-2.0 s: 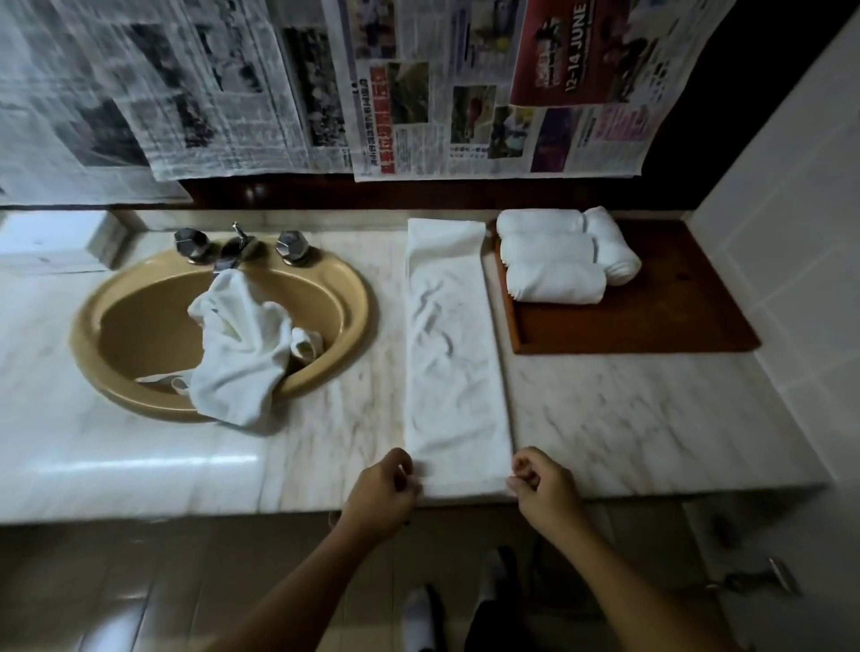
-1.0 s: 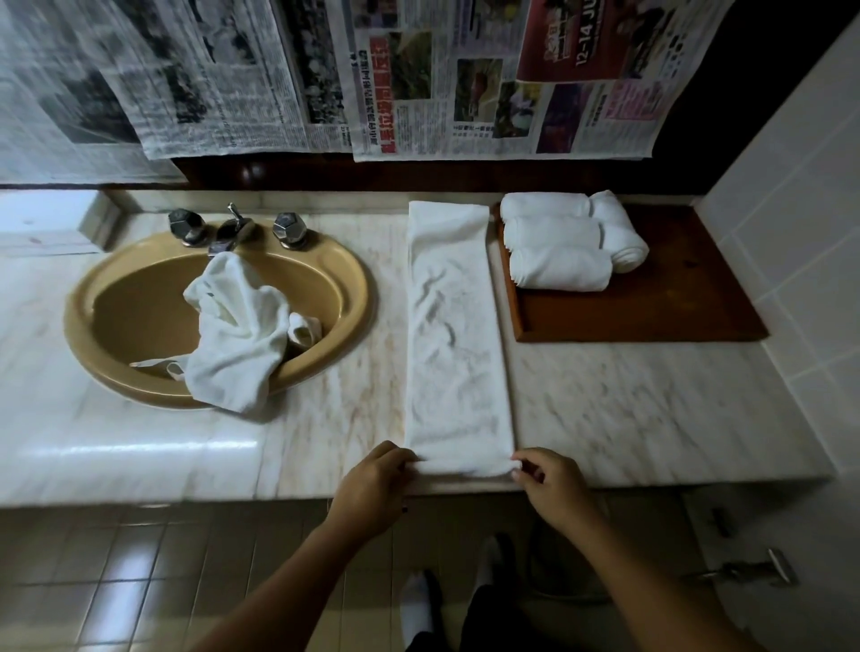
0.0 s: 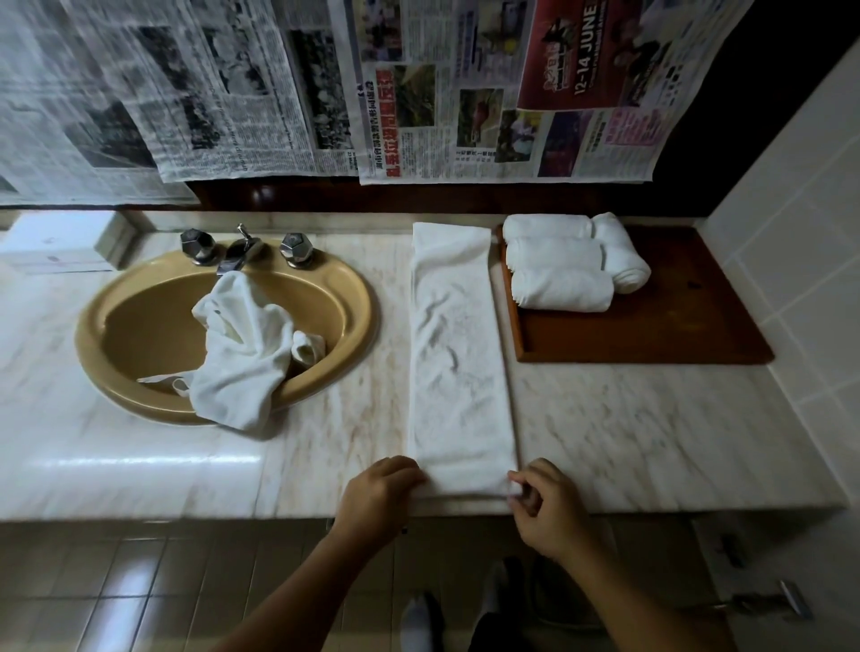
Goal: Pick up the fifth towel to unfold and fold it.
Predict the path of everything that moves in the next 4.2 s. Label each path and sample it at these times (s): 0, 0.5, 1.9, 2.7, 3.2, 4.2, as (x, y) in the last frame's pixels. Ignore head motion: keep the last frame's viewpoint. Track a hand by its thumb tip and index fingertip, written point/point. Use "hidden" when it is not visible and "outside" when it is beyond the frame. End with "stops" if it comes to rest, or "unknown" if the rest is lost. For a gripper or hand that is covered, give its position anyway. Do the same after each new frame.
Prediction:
left hand: (416, 488)/(425, 478) (423, 488)/(426, 472) (421, 460)/(421, 447) (420, 456)/(425, 446) (423, 470)/(422, 440) (418, 431)/(417, 425)
right hand: (514, 496)/(509, 480) (523, 483)/(515, 476) (520, 468)/(518, 450) (518, 455)/(513, 442) (520, 461)/(511, 436) (512, 435)/(507, 431)

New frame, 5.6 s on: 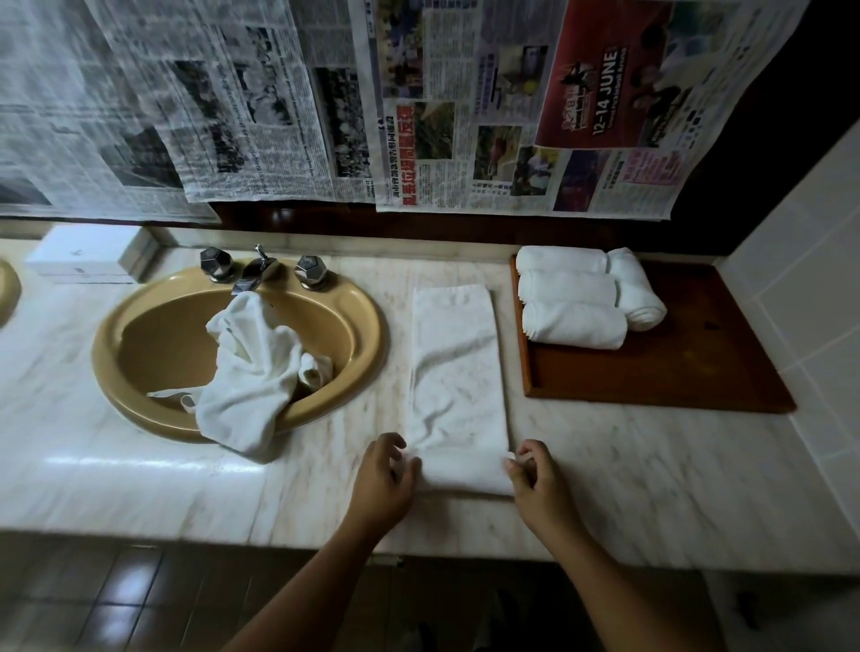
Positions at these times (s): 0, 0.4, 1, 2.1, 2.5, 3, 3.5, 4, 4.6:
white hand towel: (457, 395) (457, 396) (453, 399) (459, 406) (461, 412) (464, 418) (464, 420) (460, 418) (461, 427)
left hand: (416, 458)/(410, 450) (423, 487)/(419, 461) (418, 493)/(418, 458) (413, 492)/(412, 447) (417, 494)/(419, 453) (421, 470)/(417, 444) (429, 481)/(426, 444) (429, 458)/(426, 446) (421, 445)/(417, 443)
right hand: (508, 461)/(513, 456) (503, 505)/(506, 459) (510, 479)/(511, 447) (506, 491)/(503, 449) (517, 493)/(508, 448) (503, 488)/(510, 457) (510, 476)/(510, 460) (510, 460)/(514, 433) (502, 482)/(509, 446)

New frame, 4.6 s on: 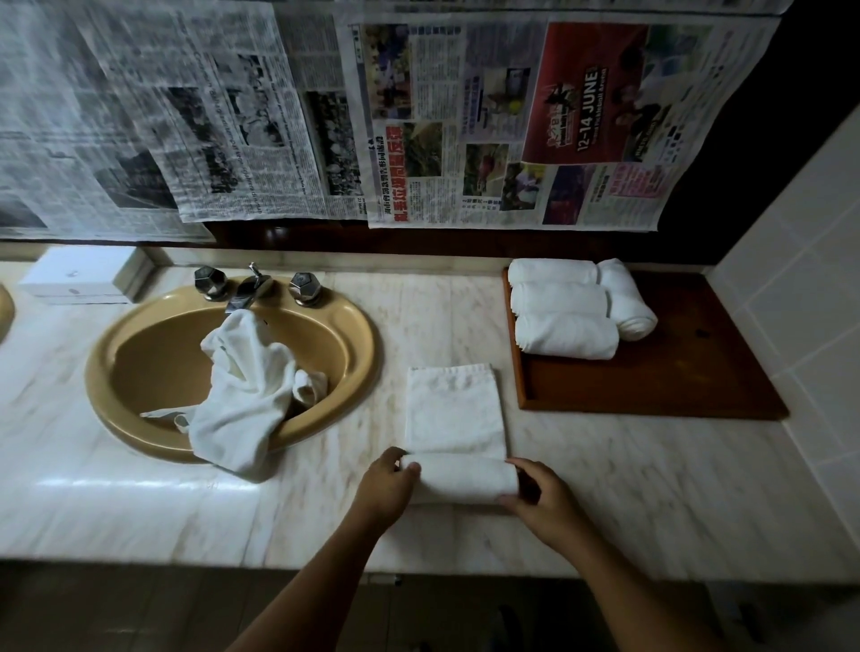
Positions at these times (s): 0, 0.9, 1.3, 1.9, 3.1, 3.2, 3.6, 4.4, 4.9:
white hand towel: (456, 441) (451, 440) (455, 443) (461, 443) (466, 474) (465, 471) (459, 459) (458, 421) (684, 306)
left hand: (416, 461)/(413, 459) (422, 490)/(420, 451) (421, 476)/(420, 450) (431, 489)/(439, 446) (427, 530)/(436, 462) (427, 514)/(438, 455) (434, 478)/(435, 444) (423, 462)/(438, 416) (635, 366)/(633, 327)
right hand: (498, 497)/(504, 460) (489, 494)/(499, 446) (490, 472)/(492, 449) (494, 451)/(493, 437) (491, 469)/(490, 451) (494, 464)/(495, 449) (483, 484)/(482, 442) (476, 467)/(467, 411) (672, 358)/(659, 322)

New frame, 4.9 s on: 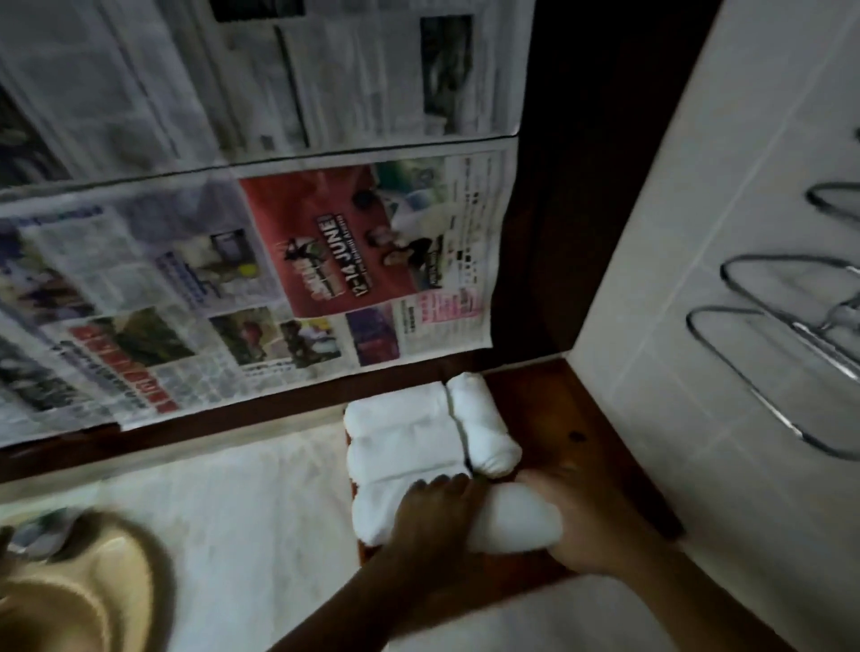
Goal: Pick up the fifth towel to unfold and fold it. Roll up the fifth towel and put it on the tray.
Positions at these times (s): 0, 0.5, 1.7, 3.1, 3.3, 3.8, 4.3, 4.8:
white hand towel: (508, 518) (545, 359) (541, 359) hidden (194, 549) hidden hidden hidden
left hand: (493, 561)/(485, 492) (513, 422)/(519, 375) (512, 398)/(505, 378) outside outside outside unknown
right hand: (535, 533)/(513, 478) (577, 391)/(563, 361) (562, 394)/(552, 375) outside outside outside unknown

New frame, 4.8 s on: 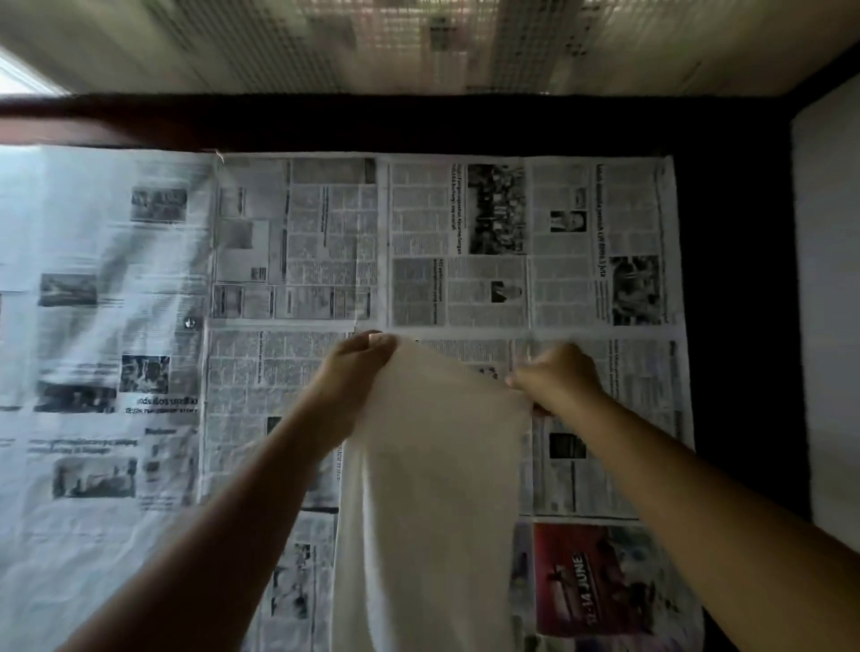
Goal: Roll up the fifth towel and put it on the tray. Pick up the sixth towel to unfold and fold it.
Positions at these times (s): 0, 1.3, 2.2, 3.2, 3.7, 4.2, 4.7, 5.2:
white hand towel: (433, 511) (441, 552) (508, 550) (522, 568) (509, 570) (491, 633) outside outside
left hand: (392, 339)/(407, 355) (431, 398)/(437, 391) (428, 385)/(447, 382) (444, 424)/(443, 410) (441, 416)/(448, 395) (430, 406)/(430, 403) outside unknown
right hand: (514, 381)/(524, 382) (537, 429)/(504, 437) (503, 368)/(520, 366) (538, 395)/(536, 386) (548, 407)/(541, 403) (519, 402)/(513, 402) outside unknown

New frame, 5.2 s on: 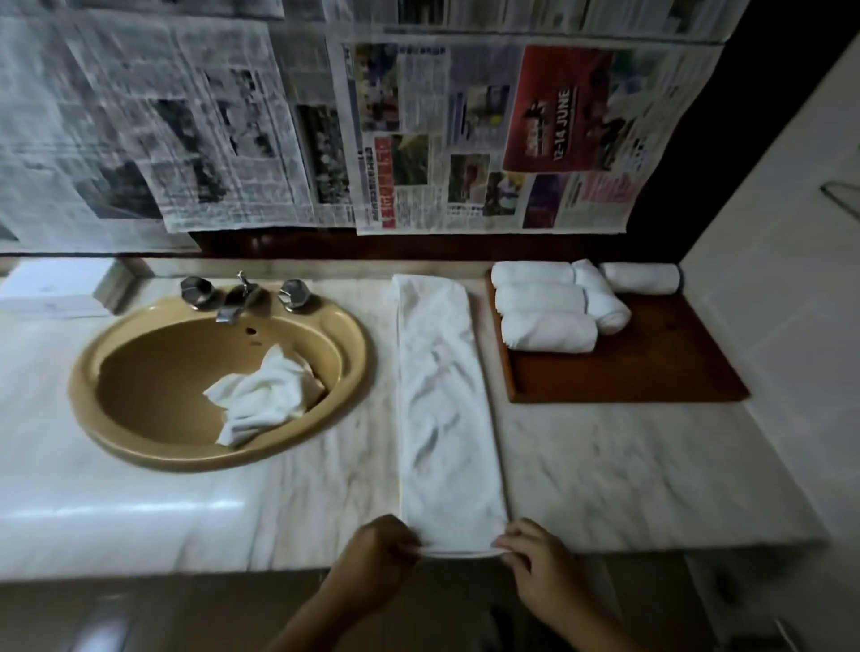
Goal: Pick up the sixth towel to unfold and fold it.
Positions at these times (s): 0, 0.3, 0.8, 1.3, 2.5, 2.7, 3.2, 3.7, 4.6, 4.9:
left hand: (412, 555)/(420, 552) (415, 547)/(416, 539) (404, 552)/(412, 547) (402, 544)/(412, 529) (411, 560)/(414, 530) (406, 551)/(413, 524) (401, 519)/(405, 509) (400, 517)/(405, 510) (405, 506)/(401, 512) (403, 512)/(405, 502)
right hand: (505, 558)/(495, 551) (503, 547)/(500, 540) (498, 562)/(498, 545) (503, 542)/(498, 533) (510, 552)/(501, 523) (506, 541)/(498, 522) (504, 506)/(504, 506) (498, 513)/(497, 505) (497, 496)/(499, 500) (499, 505)/(497, 493)

